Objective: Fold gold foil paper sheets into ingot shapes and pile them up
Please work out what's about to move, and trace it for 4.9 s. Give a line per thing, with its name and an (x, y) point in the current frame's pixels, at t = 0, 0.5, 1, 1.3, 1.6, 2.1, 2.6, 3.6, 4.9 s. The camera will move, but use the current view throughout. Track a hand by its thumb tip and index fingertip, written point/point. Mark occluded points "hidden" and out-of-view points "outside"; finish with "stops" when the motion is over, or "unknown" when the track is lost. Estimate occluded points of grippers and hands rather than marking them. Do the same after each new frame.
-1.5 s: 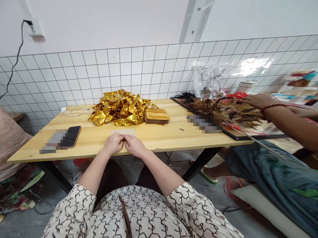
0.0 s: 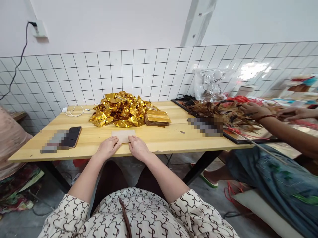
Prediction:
left hand: (120, 143)/(120, 143) (119, 143)/(120, 142) (119, 143)/(120, 144) (119, 139)/(118, 143) (117, 138)/(117, 141) (115, 138)/(115, 128) (114, 138)/(116, 131) (125, 142)/(127, 140) (119, 138)/(118, 141)
right hand: (129, 143)/(126, 140) (124, 145)/(121, 140) (132, 143)/(130, 138) (129, 146)/(129, 142) (130, 139)/(130, 141) (130, 138)/(132, 130) (132, 137)/(132, 132) (128, 142)/(129, 141) (126, 149)/(129, 145)

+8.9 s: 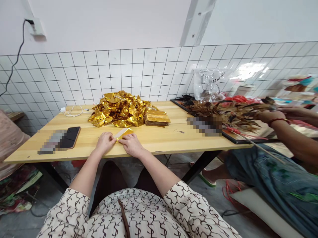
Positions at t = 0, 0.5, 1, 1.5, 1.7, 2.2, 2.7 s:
left hand: (114, 139)/(113, 142) (111, 139)/(111, 141) (117, 142)/(120, 143) (117, 141)/(119, 143) (116, 139)/(115, 143) stops
right hand: (122, 143)/(117, 142) (123, 143)/(118, 144) (123, 143)/(118, 144) (123, 140)/(122, 138) (119, 145)/(122, 142) (123, 146)/(123, 144) (131, 142)/(127, 139)

